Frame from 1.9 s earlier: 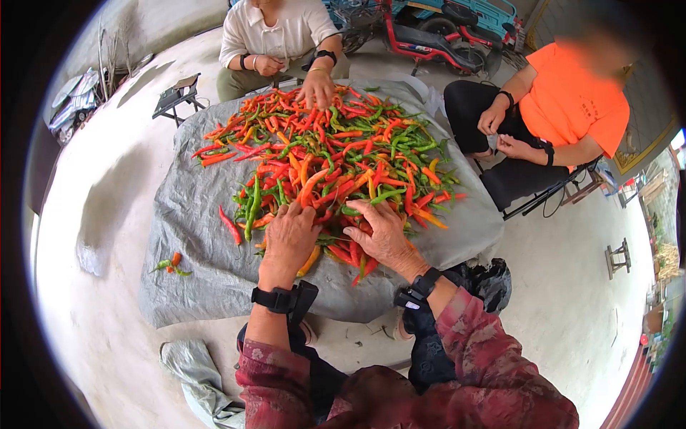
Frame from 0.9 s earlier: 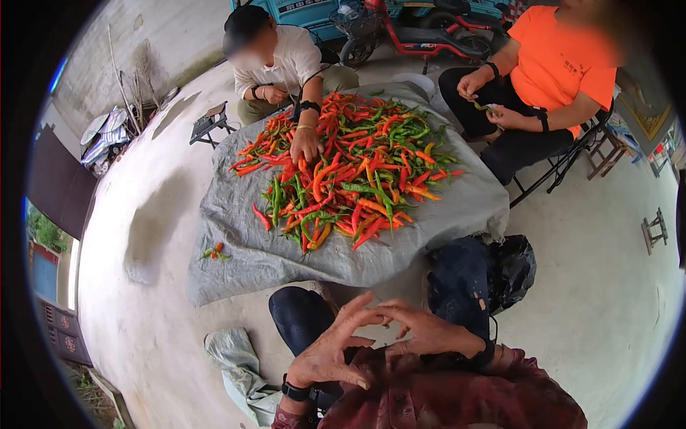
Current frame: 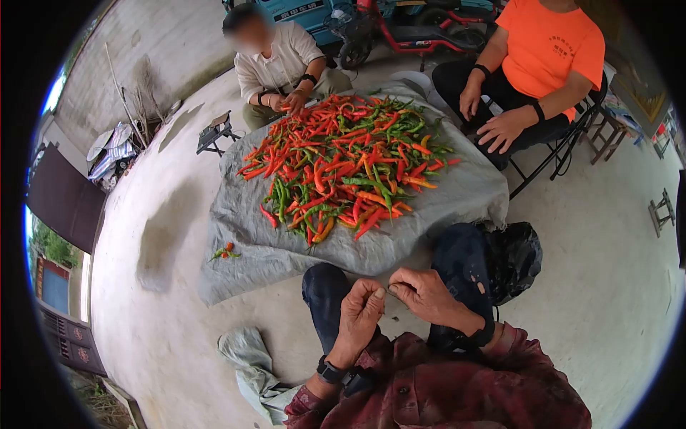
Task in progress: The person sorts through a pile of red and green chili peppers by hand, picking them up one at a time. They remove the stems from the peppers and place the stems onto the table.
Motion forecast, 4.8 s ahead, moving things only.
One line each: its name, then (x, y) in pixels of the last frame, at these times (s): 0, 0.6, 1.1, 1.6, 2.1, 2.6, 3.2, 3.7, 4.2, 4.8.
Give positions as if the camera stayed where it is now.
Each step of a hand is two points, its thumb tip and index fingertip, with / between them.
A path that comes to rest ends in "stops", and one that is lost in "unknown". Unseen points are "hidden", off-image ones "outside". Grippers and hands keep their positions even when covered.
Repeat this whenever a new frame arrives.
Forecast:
left hand: (382, 292)/(383, 294) (170, 286)/(174, 273) (343, 269)/(345, 256) (347, 242)/(353, 252) (357, 254)/(360, 256) (367, 286)/(368, 283) (379, 292)/(374, 292) (348, 262)/(346, 254) (343, 236)/(349, 238) (329, 250)/(334, 258)
right hand: (392, 287)/(392, 282) (263, 293)/(271, 286) (360, 248)/(360, 237) (380, 257)/(373, 251) (368, 272)/(364, 269) (376, 282)/(377, 281) (377, 286)/(380, 282) (373, 254)/(375, 253) (362, 237)/(361, 237) (344, 278)/(344, 270)

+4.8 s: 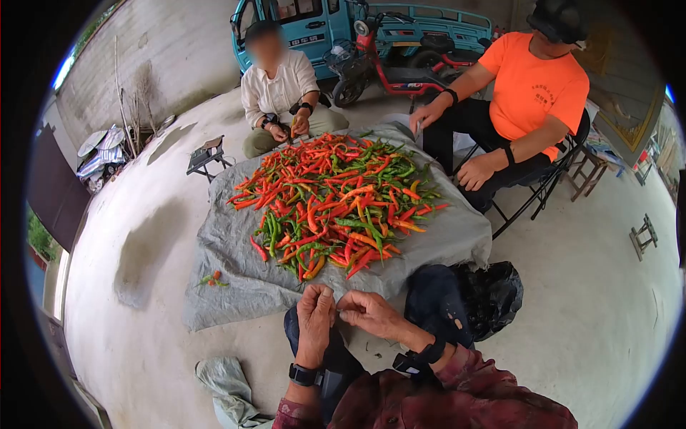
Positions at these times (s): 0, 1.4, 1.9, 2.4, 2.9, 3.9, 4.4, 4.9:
left hand: (326, 288)/(331, 296) (364, 318)/(368, 321) (407, 295)/(406, 292) (370, 227)/(386, 208) (333, 223)/(342, 200) (332, 222)/(334, 195) (342, 218)/(343, 195) (346, 226)/(350, 210)
right hand: (339, 315)/(339, 308) (370, 322)/(374, 330) (417, 303)/(410, 304) (428, 299)/(422, 299) (397, 309)/(394, 307) (346, 217)/(349, 213) (384, 182)/(374, 188) (381, 187)/(372, 183)

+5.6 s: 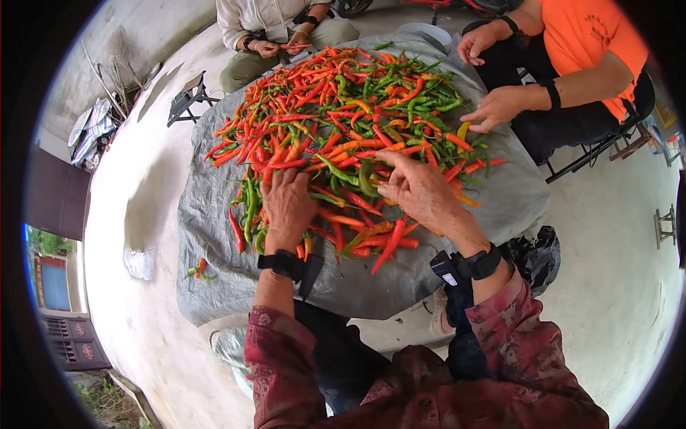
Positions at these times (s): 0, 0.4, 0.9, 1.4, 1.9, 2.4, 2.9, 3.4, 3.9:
thick curved green chili pepper: (367, 179) (367, 179) (367, 179) (342, 190) (376, 175) (412, 169) hidden hidden hidden
tapered orange chili pepper: hidden hidden hidden hidden (360, 207) (354, 191) (359, 190) (356, 195) (388, 140)
left hand: (311, 195)/(305, 177) (326, 219)/(326, 199) (346, 239)/(348, 215) (317, 239)/(330, 208) (335, 212)/(333, 197) (340, 202)/(337, 188) (342, 205)/(338, 191) (356, 211)/(354, 190) (315, 193)/(309, 179)
right hand: (385, 180)/(384, 155) (389, 215)/(382, 196) (391, 180)/(392, 153) (363, 165)/(371, 154) (401, 165)/(407, 144) (422, 153)/(422, 146) (390, 185)/(383, 168) (364, 193)/(360, 187) (379, 184)/(382, 172)

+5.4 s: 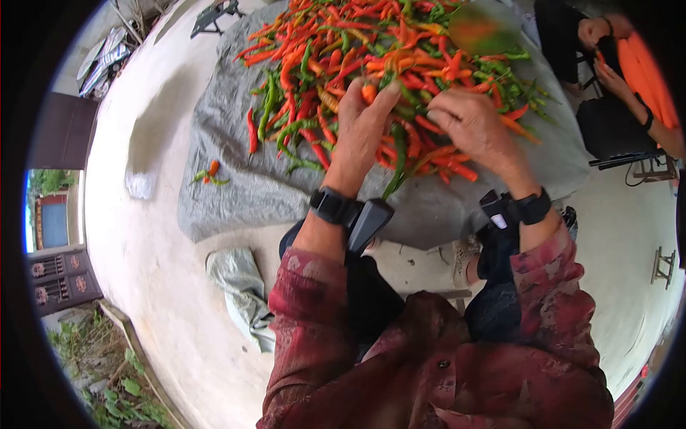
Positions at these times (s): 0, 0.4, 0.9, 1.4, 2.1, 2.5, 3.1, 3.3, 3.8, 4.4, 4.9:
long bright green chili pepper: hidden (403, 112) (416, 92) (452, 57) hidden hidden hidden hidden hidden hidden hidden
plump orange chili pepper: hidden hidden hidden hidden hidden (479, 56) (559, 63) (564, 69) (557, 68) (499, 65) (447, 98)
left hand: (393, 85)/(390, 87) (350, 80)/(364, 80) (344, 73)/(354, 65) (347, 78)/(341, 66) (382, 86)/(359, 63) (390, 102)/(388, 87) (460, 84)/(473, 65) (447, 81)/(463, 63) (338, 47)/(322, 22) (402, 114)/(403, 92) (401, 98)/(404, 71)
right hand: (432, 113)/(439, 110) (441, 99)/(442, 93) (423, 146)/(413, 134) (457, 84)/(456, 84) (450, 126)/(454, 109) (481, 60)/(469, 69) (542, 75)/(536, 69) (548, 78)/(544, 78) (540, 84)/(540, 85) (490, 81)/(486, 83) (459, 115)/(450, 99)

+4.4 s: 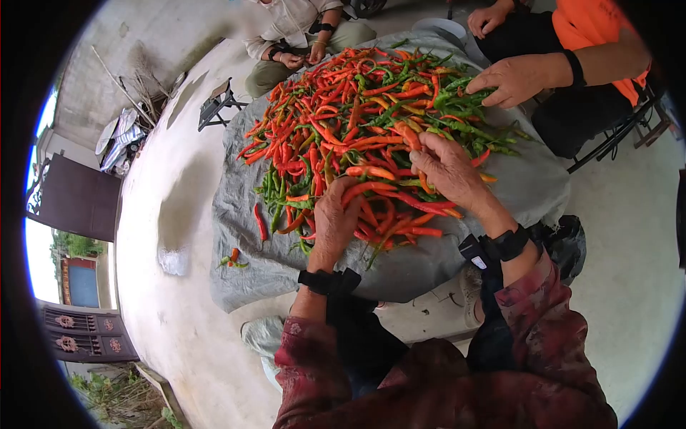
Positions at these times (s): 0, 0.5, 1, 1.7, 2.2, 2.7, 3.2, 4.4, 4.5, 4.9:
plump orange chili pepper: (409, 136) (380, 179) (399, 174) (445, 129) (446, 146) hidden hidden hidden hidden hidden
dark green chili pepper with orange tip: hidden hidden hidden hidden (338, 151) (360, 154) (413, 108) hidden hidden hidden
left hand: (357, 198)/(353, 180) (346, 190)/(342, 169) (380, 206)/(374, 201) (351, 167)/(357, 146) (305, 163)/(302, 146) (332, 174)/(330, 164) (379, 193)/(378, 182) (369, 197)/(367, 187) (372, 201)/(371, 187) (370, 201)/(364, 193)
right hand: (410, 152)/(413, 152) (399, 187)/(389, 175) (382, 191)/(390, 202) (444, 156)/(449, 149) (385, 187)/(385, 164) (387, 163)/(390, 174) (440, 122)/(428, 127) (427, 116)/(417, 130) (425, 127)/(416, 138) (398, 187)/(401, 183)

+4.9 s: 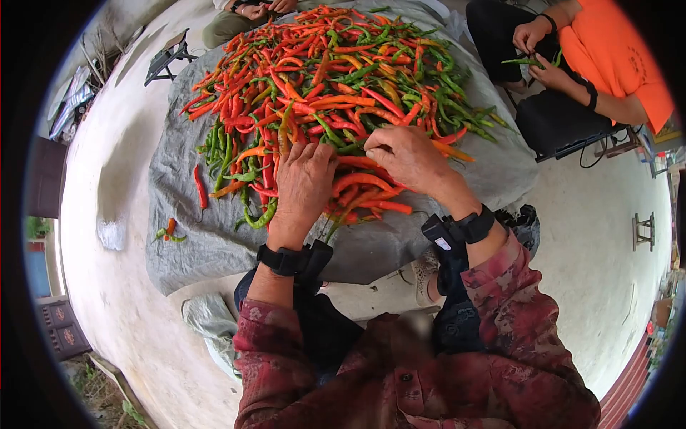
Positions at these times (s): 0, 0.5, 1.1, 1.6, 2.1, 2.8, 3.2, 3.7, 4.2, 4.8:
orange-red chili pepper: hidden (350, 159) (395, 106) hidden hidden hidden hidden hidden hidden hidden
long red chili pepper: hidden hidden hidden (237, 170) (282, 184) (399, 108) (393, 105) stops
yellow-green chili pepper: (284, 131) (284, 131) (284, 131) (284, 131) (284, 131) (284, 131) (342, 135) (354, 125) (421, 74) (409, 82)
curved light orange chili pepper: hidden hidden hidden hidden hidden hidden hidden (260, 149) (272, 159) (328, 133)
left hand: (333, 166)/(328, 157) (331, 165)/(327, 154) (295, 148)/(295, 143) (206, 136)/(219, 119) (245, 143)/(249, 134) (299, 158)/(276, 149) (322, 159)/(309, 144) (335, 174)/(332, 170) (262, 165)/(264, 153) (346, 201)/(356, 180)
right hand: (371, 153)/(373, 149) (367, 157)/(369, 153) (396, 120)/(403, 120) (388, 132)/(388, 118) (306, 210)/(309, 191) (411, 117)/(416, 106) (347, 160)/(353, 155) (331, 153)/(334, 155) (402, 95)/(405, 91) (338, 157)/(344, 167)

